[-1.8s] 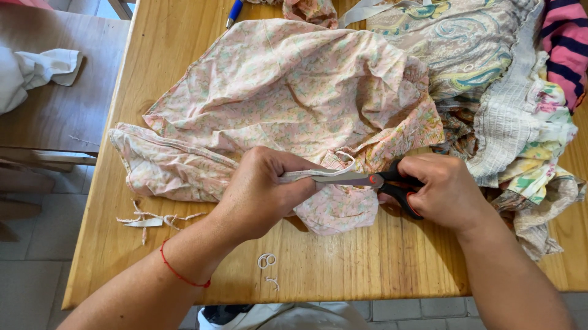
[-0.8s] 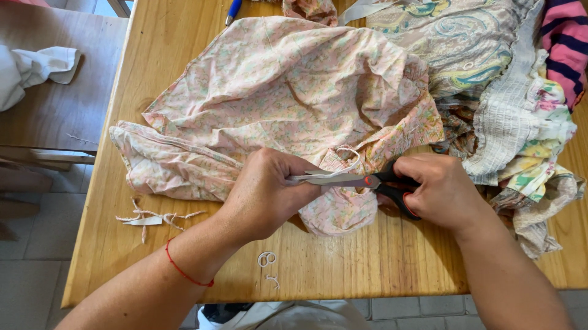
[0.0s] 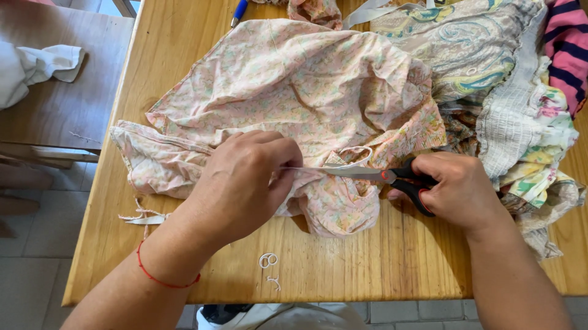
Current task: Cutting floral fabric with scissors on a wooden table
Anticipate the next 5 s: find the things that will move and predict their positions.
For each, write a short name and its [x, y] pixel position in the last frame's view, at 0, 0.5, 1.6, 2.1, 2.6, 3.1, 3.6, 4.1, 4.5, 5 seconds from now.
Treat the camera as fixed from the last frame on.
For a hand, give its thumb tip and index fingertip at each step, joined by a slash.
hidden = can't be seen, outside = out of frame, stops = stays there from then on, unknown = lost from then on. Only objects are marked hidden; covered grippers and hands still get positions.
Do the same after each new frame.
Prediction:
black-handled scissors: [387, 176] [386, 176] [373, 181] [376, 180] [370, 179] [370, 181] [370, 182] [367, 183] [367, 184] [380, 174]
pink floral fabric: [293, 118] [297, 119] [301, 120] [300, 120] [300, 123] [300, 124] [302, 126] [302, 129] [302, 132] [301, 117]
left hand: [288, 173]/[290, 176] [319, 176]/[309, 175] [317, 182]/[331, 178] [316, 182]/[327, 178] [319, 181]/[326, 175] [317, 177]/[323, 173] [323, 193]/[328, 183] [326, 194]/[330, 184] [326, 200]/[332, 189] [294, 174]/[307, 165]
right hand: [390, 192]/[422, 189] [388, 192]/[422, 190] [380, 196]/[411, 191] [380, 199]/[412, 191] [375, 201]/[399, 187] [373, 203]/[399, 190] [370, 201]/[399, 190] [365, 203]/[395, 186] [367, 204]/[394, 189] [378, 194]/[407, 184]

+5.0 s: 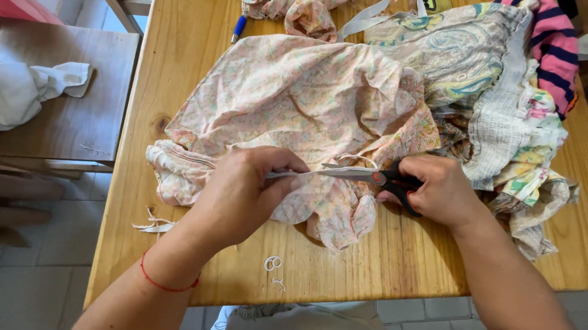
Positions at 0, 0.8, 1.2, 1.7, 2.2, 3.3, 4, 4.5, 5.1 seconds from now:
left hand: [295, 181]/[307, 172] [298, 170]/[291, 178] [297, 174]/[283, 179] [294, 168]/[291, 165] [302, 168]/[310, 166] [310, 172]/[310, 172] [311, 169]/[310, 173] [309, 169]/[308, 172] [318, 181]/[311, 181]
right hand: [376, 196]/[404, 186] [385, 193]/[416, 187] [384, 194]/[418, 188] [386, 193]/[420, 187] [384, 193]/[417, 187] [383, 198]/[414, 191] [383, 201]/[413, 195] [386, 200]/[411, 197] [389, 198]/[412, 196]

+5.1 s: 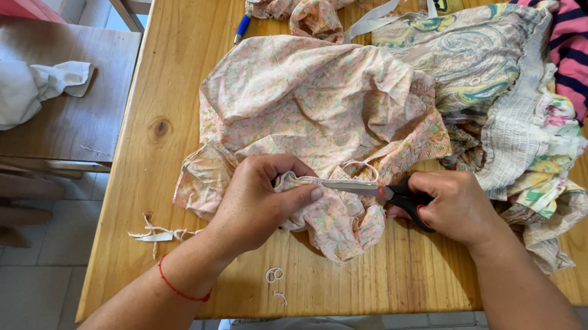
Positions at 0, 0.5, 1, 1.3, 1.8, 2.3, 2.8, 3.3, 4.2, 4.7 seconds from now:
left hand: [322, 191]/[315, 191] [318, 189]/[316, 188] [315, 192]/[317, 188] [317, 190]/[315, 187] [316, 190]/[315, 189] [316, 193]/[317, 189] [306, 188]/[319, 185] stops

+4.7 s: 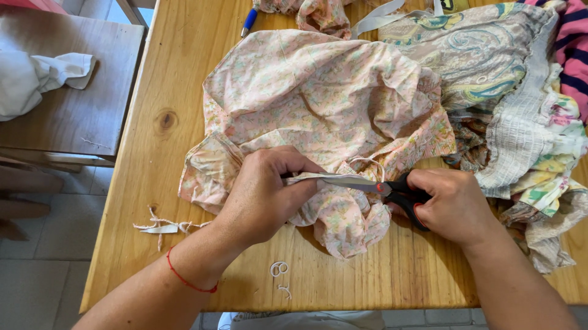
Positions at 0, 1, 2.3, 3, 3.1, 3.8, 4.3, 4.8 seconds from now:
left hand: [314, 186]/[324, 181] [292, 176]/[306, 175] [321, 186]/[309, 180] [320, 184]/[326, 185] [322, 185]/[329, 182] [322, 184]/[323, 187] [324, 182]/[324, 183] [324, 183]/[322, 180]
right hand: [393, 202]/[419, 200] [413, 201]/[424, 198] [395, 203]/[428, 201] [390, 209]/[419, 201] [390, 209]/[419, 202] [394, 206]/[423, 201] [391, 207]/[421, 201] [409, 201]/[425, 199]

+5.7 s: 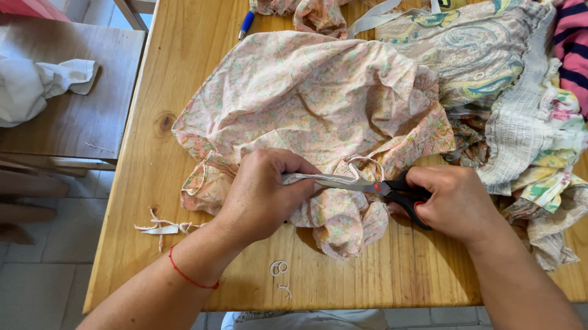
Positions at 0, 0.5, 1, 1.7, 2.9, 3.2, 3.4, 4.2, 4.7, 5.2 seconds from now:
black-handled scissors: [380, 187] [384, 186] [389, 181] [390, 180] [384, 183] [384, 184] [383, 186] stops
left hand: [313, 185]/[321, 182] [318, 186]/[313, 181] [291, 169]/[285, 173] [277, 166]/[272, 169] [320, 176]/[318, 182] [316, 177]/[317, 177] [315, 180]/[322, 181] [322, 183]/[323, 183] [321, 184]/[323, 183] [321, 188]/[323, 187]
right hand: [392, 204]/[419, 198] [401, 201]/[422, 197] [422, 194]/[430, 194] [401, 196]/[430, 193] [416, 198]/[422, 196] [392, 204]/[422, 199] [392, 205]/[420, 198] [392, 203]/[418, 197] [395, 202]/[422, 198] [399, 200]/[419, 197]

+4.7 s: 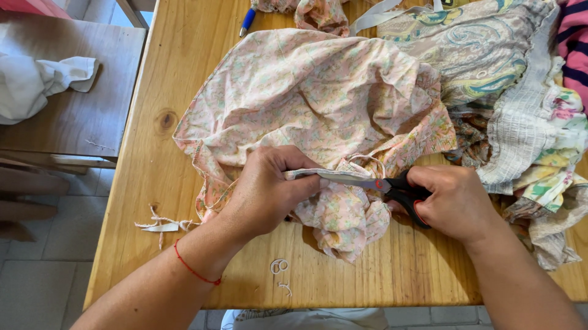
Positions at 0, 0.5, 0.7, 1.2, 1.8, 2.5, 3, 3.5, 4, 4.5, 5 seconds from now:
black-handled scissors: [381, 184] [379, 186] [383, 185] [380, 186] [378, 187] [387, 181] [387, 180] [389, 178] stops
left hand: [321, 183]/[324, 182] [321, 187]/[323, 186] [315, 184]/[328, 175] [316, 188]/[324, 184] [317, 189]/[325, 187] [287, 172]/[301, 156] [279, 177]/[279, 169] [295, 177]/[286, 171] [292, 168]/[283, 170] [289, 171]/[281, 176] [260, 160]/[272, 155]

